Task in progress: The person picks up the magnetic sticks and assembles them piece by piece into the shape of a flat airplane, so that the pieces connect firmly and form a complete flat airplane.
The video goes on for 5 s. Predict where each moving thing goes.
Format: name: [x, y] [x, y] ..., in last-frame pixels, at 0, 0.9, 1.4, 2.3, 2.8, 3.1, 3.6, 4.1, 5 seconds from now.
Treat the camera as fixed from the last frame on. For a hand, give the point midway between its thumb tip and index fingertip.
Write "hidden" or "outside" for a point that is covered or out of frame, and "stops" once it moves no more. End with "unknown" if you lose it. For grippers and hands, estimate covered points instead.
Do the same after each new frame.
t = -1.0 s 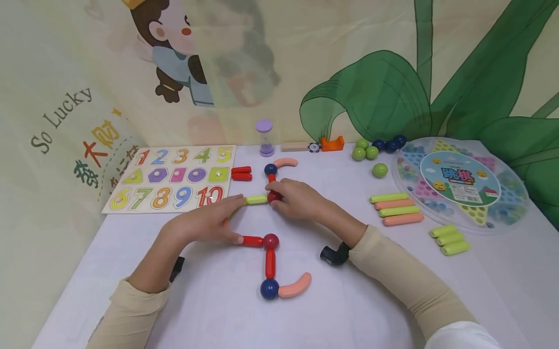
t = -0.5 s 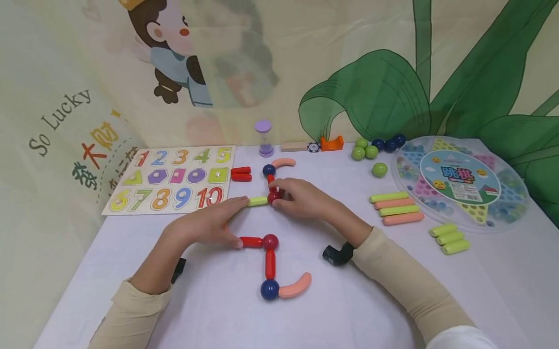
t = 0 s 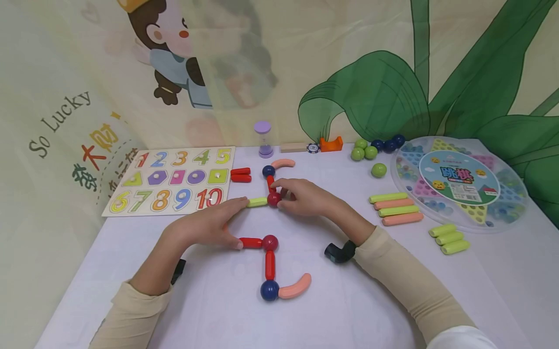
green magnetic ball: [379, 171] [379, 171] [379, 171] [379, 171] [379, 171] [379, 171] [379, 171] [378, 170] [312, 276]
right hand: [272, 199] [269, 203] [276, 184] [291, 168] [280, 294] [276, 304] [295, 250] [376, 164] [308, 296]

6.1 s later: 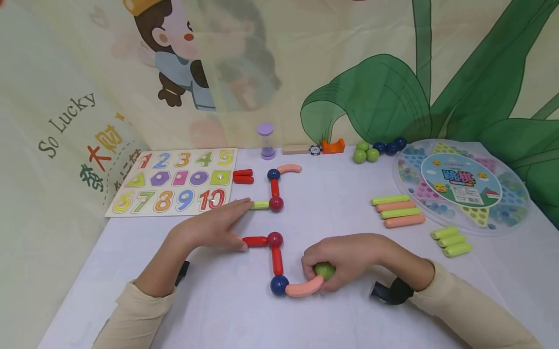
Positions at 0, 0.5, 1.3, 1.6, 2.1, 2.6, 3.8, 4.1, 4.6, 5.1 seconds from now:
magnetic stick and ball assembly: [275, 239] [275, 241] [275, 240] [275, 239] [275, 240] [274, 241] [275, 240] [275, 240] [277, 241] [279, 255]
green magnetic ball: [360, 156] [341, 164] [314, 176] [303, 167] stops
long pink magnetic stick: [396, 206] [396, 206] [396, 206] [396, 206] [396, 206] [396, 206] [396, 206] [383, 212] [370, 200] [323, 240]
left hand: [250, 226] [251, 226] [251, 226] [251, 226] [250, 226] [249, 226] [250, 226] [251, 226] [281, 250] [287, 265]

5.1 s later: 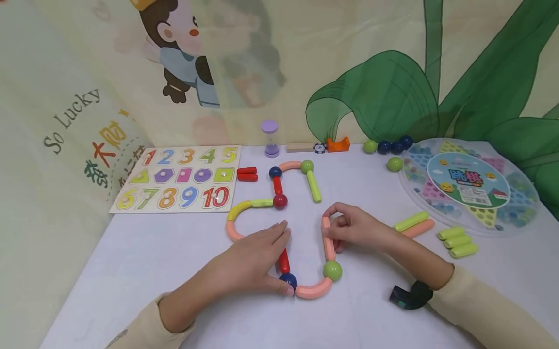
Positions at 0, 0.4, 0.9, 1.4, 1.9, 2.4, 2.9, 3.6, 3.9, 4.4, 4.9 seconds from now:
magnetic stick and ball assembly: [283, 254] [283, 255] [281, 255] [281, 249] [279, 242] [280, 244] [280, 246] [280, 245] stops
green magnetic ball: [333, 270] [336, 296] [333, 302] stops
green magnetic ball: [395, 164] [395, 164] [395, 164] [395, 164] [395, 165] [350, 204] [318, 207] [314, 212] [313, 201] stops
long green magnetic stick: [314, 186] [314, 186] [314, 186] [314, 186] [314, 186] [314, 186] [314, 186] [311, 181] [309, 174] [311, 181] [311, 181]
long pink magnetic stick: [328, 239] [331, 261] [327, 266] stops
long green magnetic stick: [411, 222] [411, 222] [411, 222] [411, 222] [411, 222] [411, 222] [411, 222] [411, 222] [411, 222] [411, 222] [394, 229]
long pink magnetic stick: [418, 230] [418, 230] [418, 230] [418, 230] [418, 230] [418, 230] [418, 230] [418, 230] [418, 230] [418, 230] [405, 236]
left hand: [292, 265] [291, 265] [289, 265] [289, 259] [283, 230] [281, 220] stops
right hand: [322, 226] [324, 246] [358, 219] [391, 196] [394, 168] [345, 201] [312, 213] [306, 219] [305, 209] [382, 218] [399, 244]

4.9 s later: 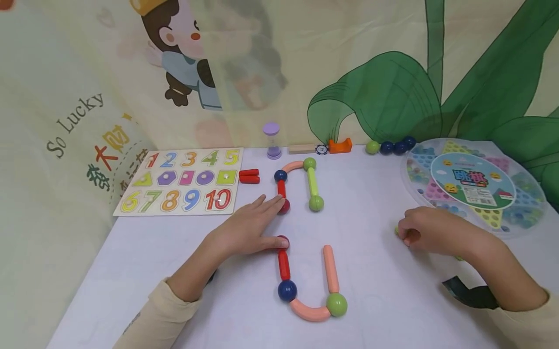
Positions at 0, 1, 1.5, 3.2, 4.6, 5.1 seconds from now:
green magnetic ball: [373, 147] [373, 147] [373, 147] hidden [324, 240] [324, 233]
short red magnetic stick: [250, 179] [250, 179] [246, 180] [300, 200] stops
right hand: [403, 246] [353, 204] [257, 181] [362, 145] [314, 249] [276, 179]

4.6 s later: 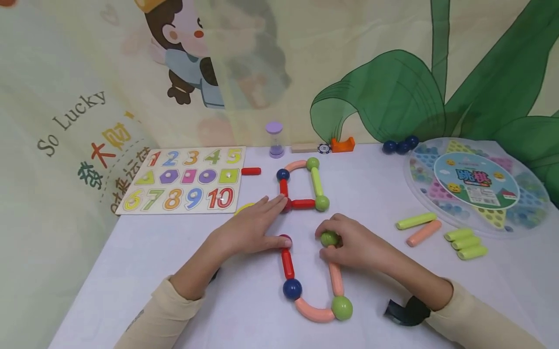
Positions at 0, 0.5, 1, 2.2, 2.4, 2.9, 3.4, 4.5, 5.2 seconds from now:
magnetic stick and ball assembly: [286, 242] [286, 242] [286, 242] [288, 229] [288, 229] [288, 228] [288, 227] hidden hidden
long pink magnetic stick: [335, 275] [335, 259] stops
long green magnetic stick: [416, 221] [416, 221] [416, 221] [416, 221] [416, 221] [392, 206] [382, 199] [348, 193] [348, 193]
long pink magnetic stick: [424, 233] [424, 233] [424, 233] [424, 233] [424, 233] [424, 233] [424, 233] [389, 216] [347, 219]
short red magnetic stick: [251, 172] [251, 172] [249, 174] [303, 227] stops
right hand: [317, 248] [279, 178] [251, 180] [296, 231] [329, 219] [387, 209] [380, 204] [379, 222] [337, 223]

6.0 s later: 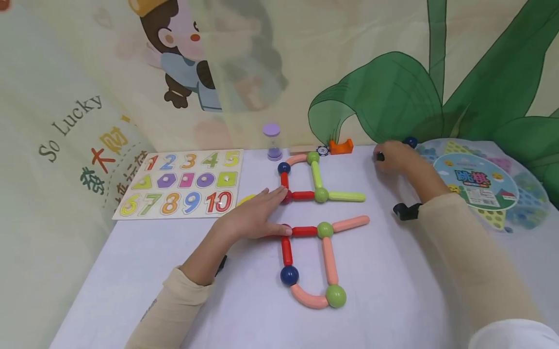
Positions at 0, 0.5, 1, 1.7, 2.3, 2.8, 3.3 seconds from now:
dark blue magnetic ball: [380, 156] [374, 190] [373, 195] [373, 209] stops
right hand: [374, 161] [361, 197] [361, 223] [358, 220] [365, 215] [441, 232] unknown

